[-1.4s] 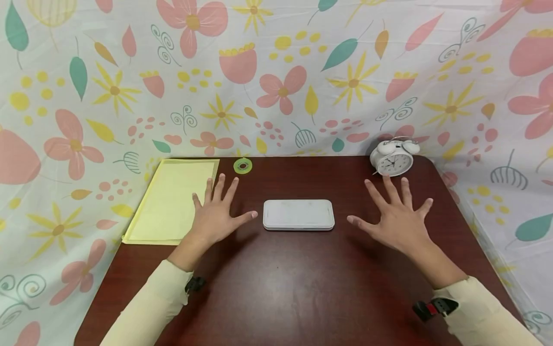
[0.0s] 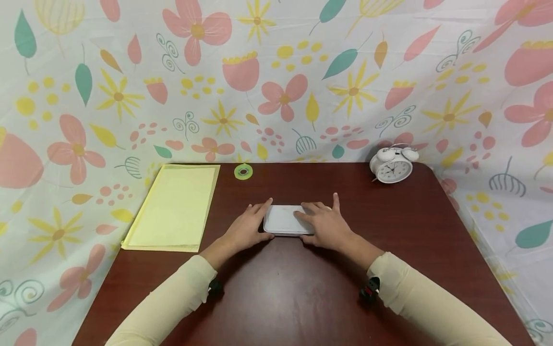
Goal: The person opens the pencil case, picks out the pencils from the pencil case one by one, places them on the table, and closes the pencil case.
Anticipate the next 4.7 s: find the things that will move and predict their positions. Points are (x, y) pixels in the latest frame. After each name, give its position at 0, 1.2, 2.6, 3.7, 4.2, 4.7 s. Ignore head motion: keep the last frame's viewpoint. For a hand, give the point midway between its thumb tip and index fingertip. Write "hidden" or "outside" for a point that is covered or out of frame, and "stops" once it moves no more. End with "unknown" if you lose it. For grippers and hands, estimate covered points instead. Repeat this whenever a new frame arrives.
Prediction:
right hand: (306, 225) (307, 217) (324, 211) unknown

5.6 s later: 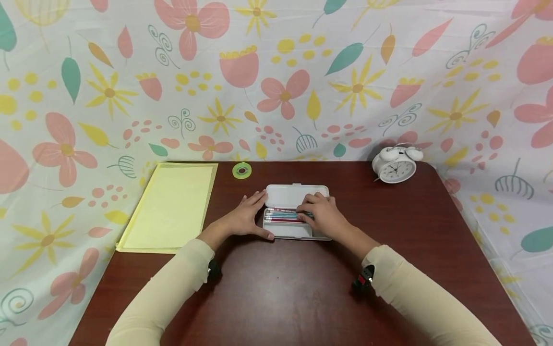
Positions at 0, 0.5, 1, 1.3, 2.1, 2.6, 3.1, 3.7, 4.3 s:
green pencil: (295, 214) (295, 214) (297, 210) (308, 207) (374, 205) stops
right hand: (305, 216) (304, 214) (309, 212) (324, 209) (381, 207) (377, 208) (377, 207) (350, 207) (318, 218)

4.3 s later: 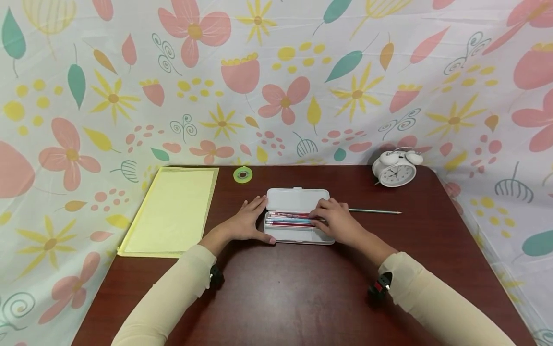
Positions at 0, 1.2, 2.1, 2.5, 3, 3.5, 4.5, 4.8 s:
light blue pencil: (297, 221) (297, 219) (295, 216) (300, 213) (326, 209) (366, 207) (370, 213) (370, 213)
right hand: (319, 222) (310, 220) (296, 218) (302, 215) (326, 211) (364, 209) (370, 213) (370, 214)

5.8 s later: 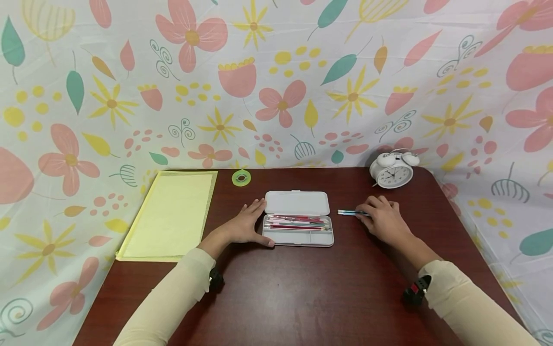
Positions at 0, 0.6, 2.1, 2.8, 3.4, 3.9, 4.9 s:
dark pink striped pencil: (296, 219) (296, 219) (296, 219) (296, 218) (297, 216) (296, 216) (306, 211)
right hand: (365, 215) (335, 220) (319, 221) (318, 220) (302, 216) (297, 217) (309, 214)

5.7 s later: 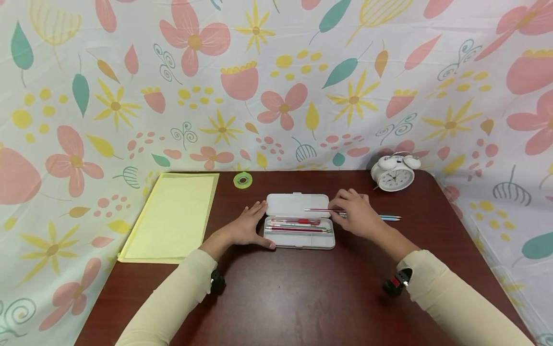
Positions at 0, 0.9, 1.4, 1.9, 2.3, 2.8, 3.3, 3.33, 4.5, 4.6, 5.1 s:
dark pink striped pencil: (336, 210) (371, 218) stops
right hand: (339, 213) (375, 220) (375, 220) (373, 220) (374, 220) (374, 220) (374, 220) (374, 220) (326, 231) stops

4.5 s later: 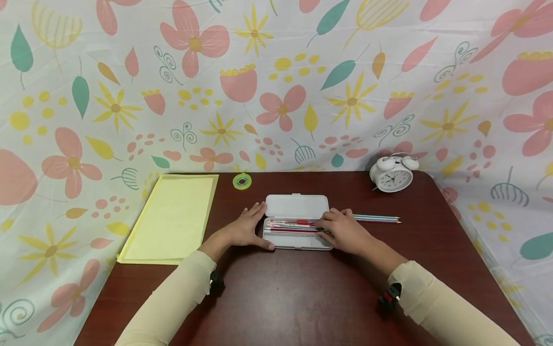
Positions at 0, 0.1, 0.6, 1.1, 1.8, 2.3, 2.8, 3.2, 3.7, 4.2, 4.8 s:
red pencil: (296, 231) (296, 231) (296, 230) (296, 229) (297, 229) (296, 228) (296, 227) (297, 221) (307, 214) (336, 211) (365, 214)
right hand: (325, 231) (324, 232) (324, 232) (324, 233) (321, 230) (301, 227) (297, 226) (299, 221) (312, 217) (339, 212) (369, 216)

